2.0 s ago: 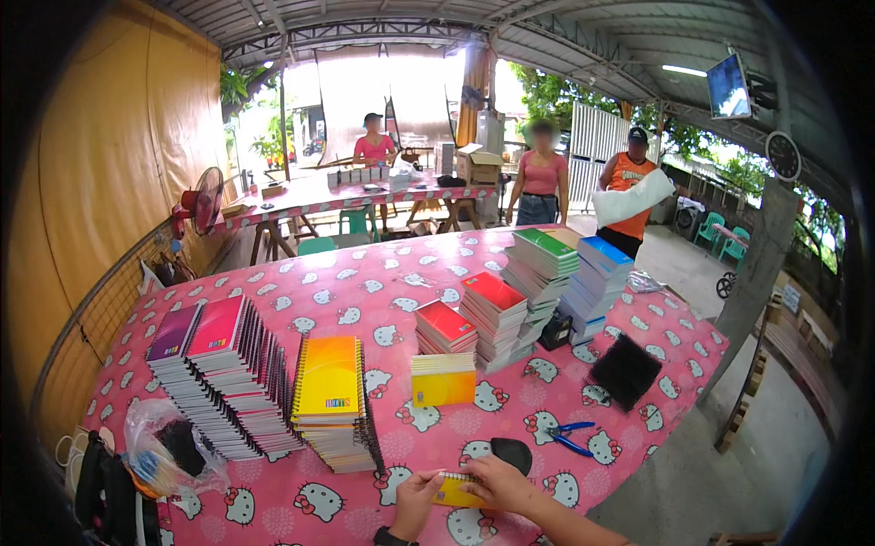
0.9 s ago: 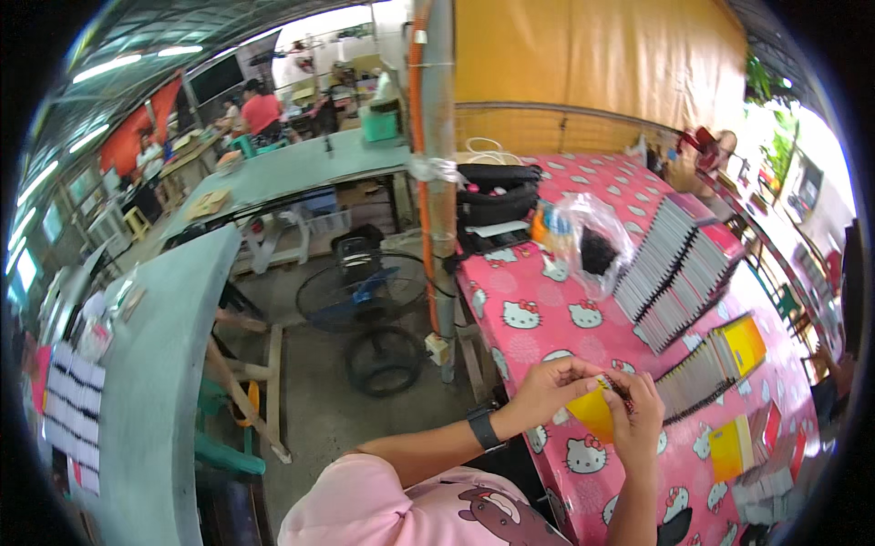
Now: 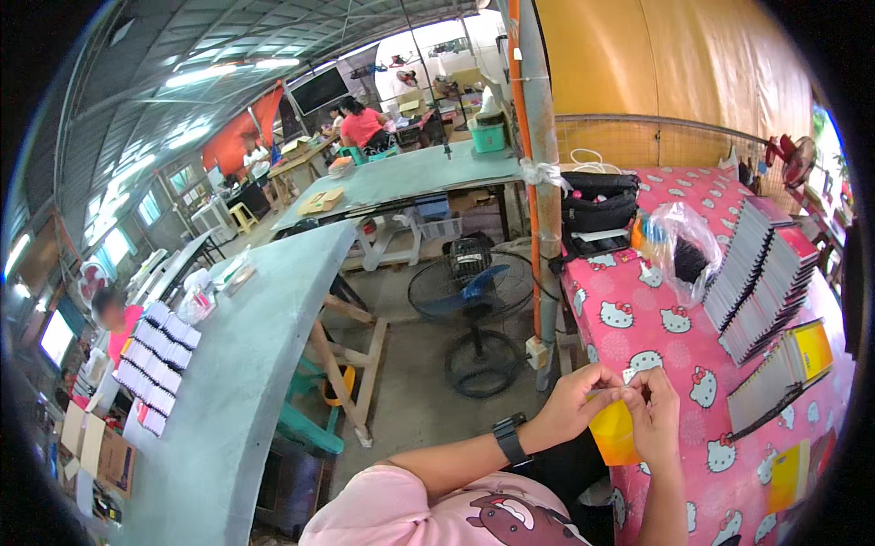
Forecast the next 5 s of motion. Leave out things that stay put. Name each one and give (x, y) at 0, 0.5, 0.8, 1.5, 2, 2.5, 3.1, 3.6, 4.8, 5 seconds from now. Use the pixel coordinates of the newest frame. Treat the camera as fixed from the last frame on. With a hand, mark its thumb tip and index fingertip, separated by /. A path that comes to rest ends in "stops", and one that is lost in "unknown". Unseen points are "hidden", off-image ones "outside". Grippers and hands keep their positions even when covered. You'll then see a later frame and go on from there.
yellow spiral notebook: (615, 433) (594, 444) (612, 422) (818, 357) (809, 347) stops
left hand: (618, 393)/(616, 385) (592, 406)/(591, 383) (589, 390)/(586, 356) (805, 343)/(806, 314) (789, 309)/(796, 317) (790, 311)/(794, 323) (609, 464)/(682, 448) outside (541, 468)/(555, 427) (541, 468)/(553, 427)
right hand: (624, 391)/(633, 388) (597, 424)/(606, 399) (600, 402)/(604, 378) (839, 360)/(841, 359) (831, 357)/(820, 357) (833, 359)/(822, 354) (787, 455)/(788, 449) (785, 425)/(785, 420) (775, 434)/(775, 429) (773, 433)/(773, 432)

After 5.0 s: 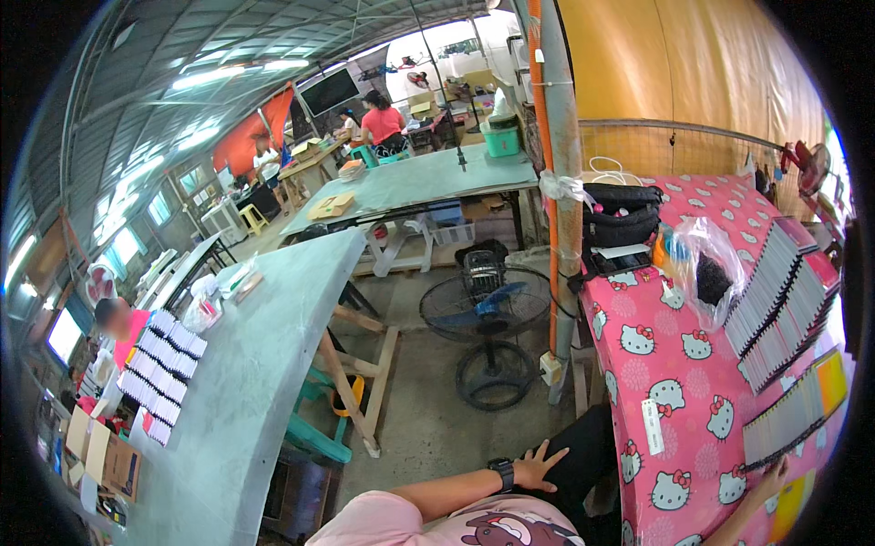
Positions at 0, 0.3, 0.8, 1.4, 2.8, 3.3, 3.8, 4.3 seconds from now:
left hand: (553, 491)/(568, 449) (552, 490)/(567, 449) (554, 489)/(569, 448) (551, 512)/(580, 476) outside outside outside/(739, 534) outside
right hand: (784, 457)/(784, 455) (782, 460)/(782, 457) (787, 459)/(788, 454) (782, 462)/(776, 470) (747, 477)/(738, 483) unknown

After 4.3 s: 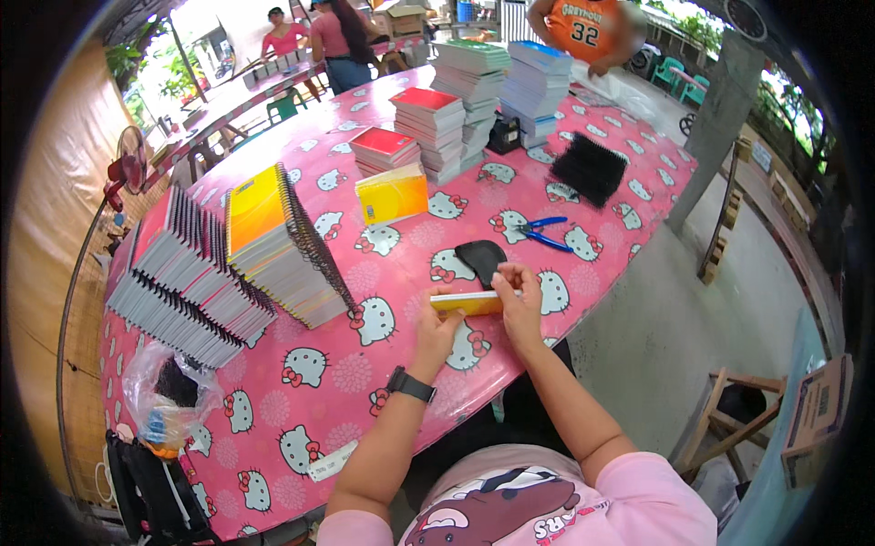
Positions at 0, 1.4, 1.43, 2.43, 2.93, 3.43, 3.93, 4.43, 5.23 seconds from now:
yellow spiral notebook: (466, 304) (457, 315) (457, 316) (458, 318) (455, 326) (459, 330) (458, 328) (459, 326) (471, 334)
black rounded rubber pad: (483, 259) (483, 259) (483, 259) (483, 259) (485, 265) (459, 275) (459, 274) (493, 284) (515, 309)
black spiral binding coil: hidden (530, 306) (530, 307) (521, 309) (525, 331) (525, 337) (517, 338) (545, 336) (499, 332)
left hand: (460, 313)/(450, 290) (481, 315)/(482, 307) (481, 315)/(482, 307) (489, 320)/(490, 304) (506, 328)/(503, 318) (507, 335)/(507, 319) (506, 333)/(503, 320) (506, 335)/(501, 323) (469, 335)/(453, 306)
right hand: (496, 276)/(500, 268) (521, 315)/(519, 307) (520, 315)/(518, 306) (515, 308)/(504, 286) (487, 274)/(477, 245) (470, 294)/(462, 261) (456, 293)/(464, 260) (486, 306)/(495, 276) (516, 321)/(502, 311)

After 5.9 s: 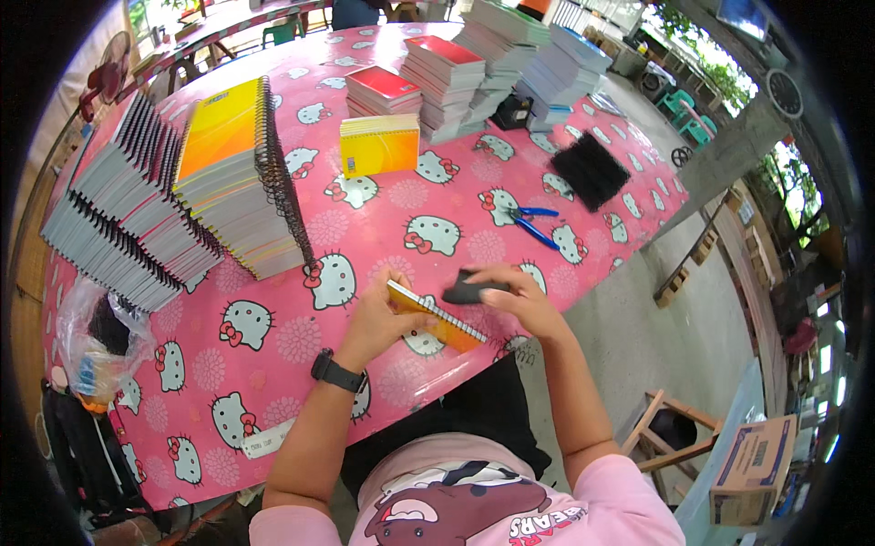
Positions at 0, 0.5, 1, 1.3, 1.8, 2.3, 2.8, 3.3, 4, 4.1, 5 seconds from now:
yellow spiral notebook: (433, 319) (438, 321) (432, 313) (445, 327) (466, 353) (476, 360) (446, 349) (182, 49) (229, 119) (236, 117) (222, 129)
black rounded rubber pad: (474, 289) (452, 292) (469, 270) stops
black spiral binding coil: (444, 315) (450, 319) (434, 298) (440, 306) (450, 325) (446, 320) (442, 315) (140, 64) (267, 116) (271, 117) (248, 133)
left hand: (431, 318)/(406, 290) (435, 319)/(409, 291) (427, 307)/(415, 288) (410, 302)/(405, 288) (416, 320)/(410, 309) (422, 315)/(412, 311) (380, 294)/(383, 279) (130, 129)/(121, 120) (260, 86)/(210, 76) (278, 101)/(228, 80) (265, 120)/(242, 90)
right hand: (477, 304)/(468, 288) (467, 297)/(448, 282) (424, 307)/(423, 278) (423, 312)/(429, 290) (421, 335)/(433, 304) (432, 318)/(438, 303) (471, 290)/(482, 240) (515, 259)/(515, 250) (508, 263)/(507, 259) stops

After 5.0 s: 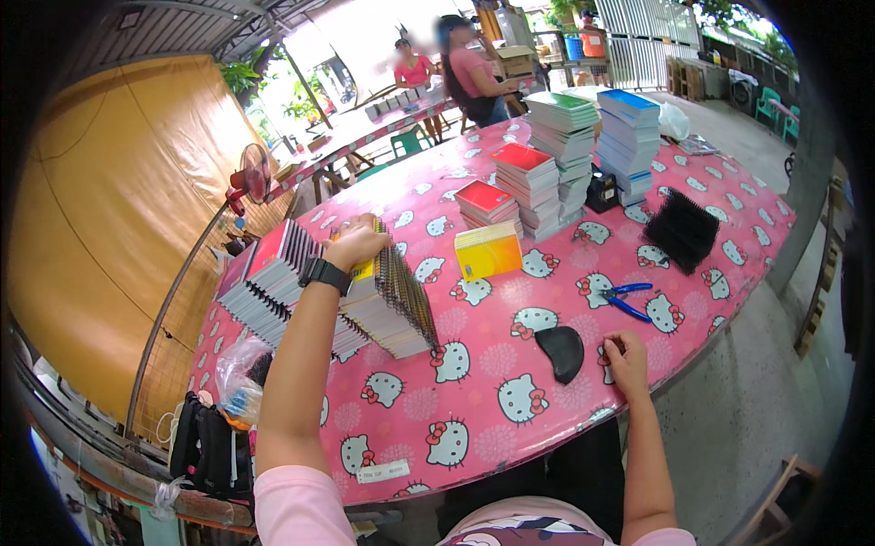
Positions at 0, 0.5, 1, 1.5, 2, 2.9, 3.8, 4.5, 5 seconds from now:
yellow unbound notebook: (489, 258) (489, 258) (498, 253) (507, 281) (549, 362) hidden hidden hidden hidden
black rounded rubber pad: (562, 352) (562, 352) (562, 352) (559, 352) (589, 302) hidden hidden hidden hidden
left hand: (390, 243)/(370, 218) (513, 231)/(512, 211) (489, 248)/(490, 233) (497, 275)/(493, 266) (552, 360)/(557, 344) (595, 453)/(595, 491) (591, 503)/(614, 503) (582, 505)/(607, 497) (579, 503)/(606, 492)
right hand: (608, 342)/(608, 338) (607, 345)/(607, 341) (601, 348)/(601, 344) (576, 349)/(585, 329) (572, 336)/(574, 322) (590, 434)/(611, 416) (581, 445)/(625, 422) (566, 455)/(596, 431) (558, 453)/(612, 422)

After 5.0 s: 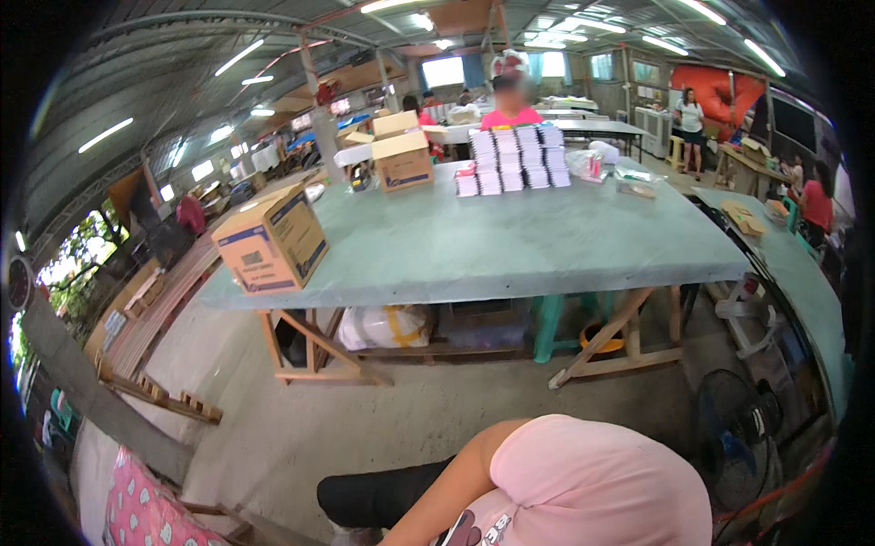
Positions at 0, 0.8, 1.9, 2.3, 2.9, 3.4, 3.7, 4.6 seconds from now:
right hand: outside outside outside outside outside (330, 524)/(330, 518) outside outside

